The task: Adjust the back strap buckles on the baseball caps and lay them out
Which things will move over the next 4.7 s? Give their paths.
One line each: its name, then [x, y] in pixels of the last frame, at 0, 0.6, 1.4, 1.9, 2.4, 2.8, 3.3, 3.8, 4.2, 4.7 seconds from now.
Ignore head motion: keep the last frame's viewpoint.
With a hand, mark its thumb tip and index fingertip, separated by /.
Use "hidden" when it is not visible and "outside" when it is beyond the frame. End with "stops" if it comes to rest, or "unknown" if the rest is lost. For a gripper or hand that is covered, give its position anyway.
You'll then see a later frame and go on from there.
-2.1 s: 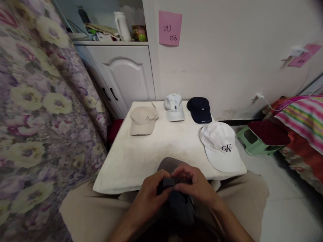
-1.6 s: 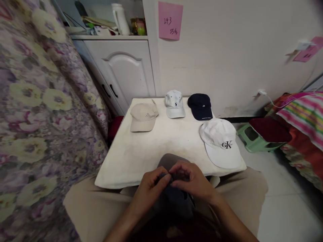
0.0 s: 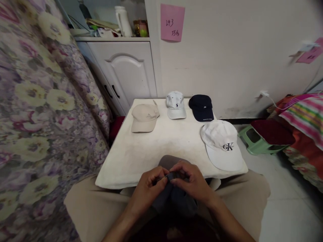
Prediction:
left hand: [169, 176]/[162, 188] [170, 175]/[165, 184] [170, 176]/[168, 183] [166, 179]/[164, 184] [169, 176]/[167, 178] [169, 175]/[167, 177] [172, 177]/[169, 180] [171, 176]/[167, 179] [169, 178]/[166, 182] [173, 184]/[171, 186]
right hand: [172, 181]/[171, 175] [171, 182]/[169, 174] [172, 187]/[170, 174] [187, 177]/[184, 174] [190, 172]/[187, 167] [182, 206]/[174, 197] [180, 206]/[172, 200] [183, 219]/[179, 215] [193, 186]/[191, 178] [189, 194]/[191, 190]

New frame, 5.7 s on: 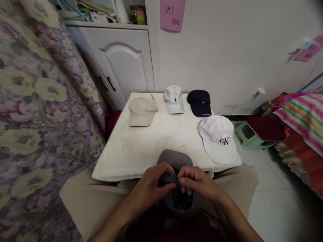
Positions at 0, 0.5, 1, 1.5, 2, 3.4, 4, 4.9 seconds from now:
left hand: [172, 185]/[174, 180] [174, 185]/[177, 180] [174, 176]/[171, 182] [173, 180]/[169, 183] [174, 180]/[170, 182] [173, 176]/[168, 183] [168, 175]/[164, 179] [165, 182]/[166, 176]
right hand: [178, 181]/[180, 185] [178, 179]/[178, 183] [176, 176]/[180, 180] [177, 182]/[176, 176] [175, 186]/[172, 177] [178, 175]/[179, 173] stops

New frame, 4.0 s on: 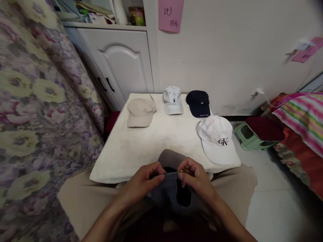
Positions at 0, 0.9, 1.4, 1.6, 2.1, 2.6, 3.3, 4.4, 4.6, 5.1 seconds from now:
left hand: [166, 177]/[162, 181] [162, 183]/[164, 178] [169, 183]/[168, 182] [170, 181]/[170, 181] [170, 181]/[169, 182] [167, 180]/[168, 179] [170, 178]/[171, 179] [172, 180]/[171, 181] [172, 179]/[172, 177] [177, 184]/[173, 182]
right hand: [177, 175]/[180, 173] [176, 175]/[179, 173] [173, 178]/[172, 174] [171, 181]/[170, 177] [174, 169]/[178, 175] [175, 166]/[174, 170] [173, 169]/[175, 173] [174, 170]/[176, 173] [175, 167]/[177, 169] [177, 167]/[178, 170]

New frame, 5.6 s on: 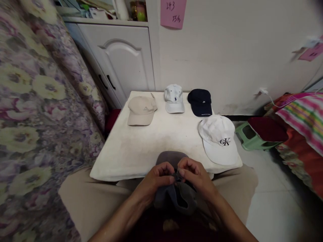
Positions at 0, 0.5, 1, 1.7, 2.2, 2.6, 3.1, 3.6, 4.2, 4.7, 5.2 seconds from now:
right hand: [178, 171]/[181, 174] [182, 172]/[183, 174] [182, 174]/[184, 175] [183, 175]/[184, 178] [182, 175]/[182, 176] [181, 176]/[183, 177] [182, 176]/[181, 177] [181, 179]/[182, 179] [179, 183]/[176, 180] [175, 185]/[171, 172] [179, 179]/[173, 170]

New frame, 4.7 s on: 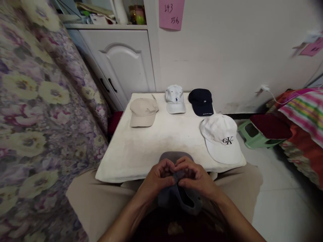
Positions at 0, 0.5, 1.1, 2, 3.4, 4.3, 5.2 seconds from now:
left hand: [179, 180]/[174, 172] [177, 182]/[173, 170] [180, 182]/[175, 171] [177, 182]/[173, 171] [168, 171]/[169, 181] [171, 179]/[167, 187] [176, 182]/[173, 188]
right hand: [179, 185]/[175, 172] [183, 179]/[177, 169] [179, 181]/[180, 178] [176, 184]/[174, 175] [175, 183]/[174, 179] [176, 185]/[176, 180] [177, 185]/[178, 180]

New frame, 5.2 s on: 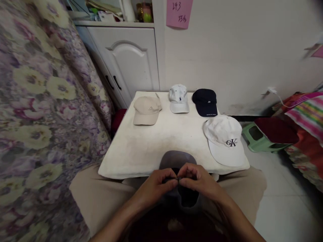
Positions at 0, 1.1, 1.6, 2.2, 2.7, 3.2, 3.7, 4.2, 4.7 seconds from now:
gray baseball cap: [180, 184] [180, 183] [179, 183] [178, 184] [182, 180] [185, 183] [187, 184] [184, 182] [190, 195]
left hand: [178, 182]/[175, 187] [179, 178]/[174, 184] [177, 173]/[168, 184] [168, 168]/[160, 176] [167, 159]/[165, 168] [185, 167]/[186, 160] [186, 169]/[187, 161] [183, 162]/[178, 165] [158, 166]/[167, 163]
right hand: [179, 184]/[180, 180] [181, 179]/[185, 181] [183, 180]/[186, 181] [186, 177]/[187, 177] [193, 170]/[196, 171] [186, 165]/[189, 167] [188, 165]/[191, 166] [198, 165]/[195, 165] [217, 152]/[209, 154]

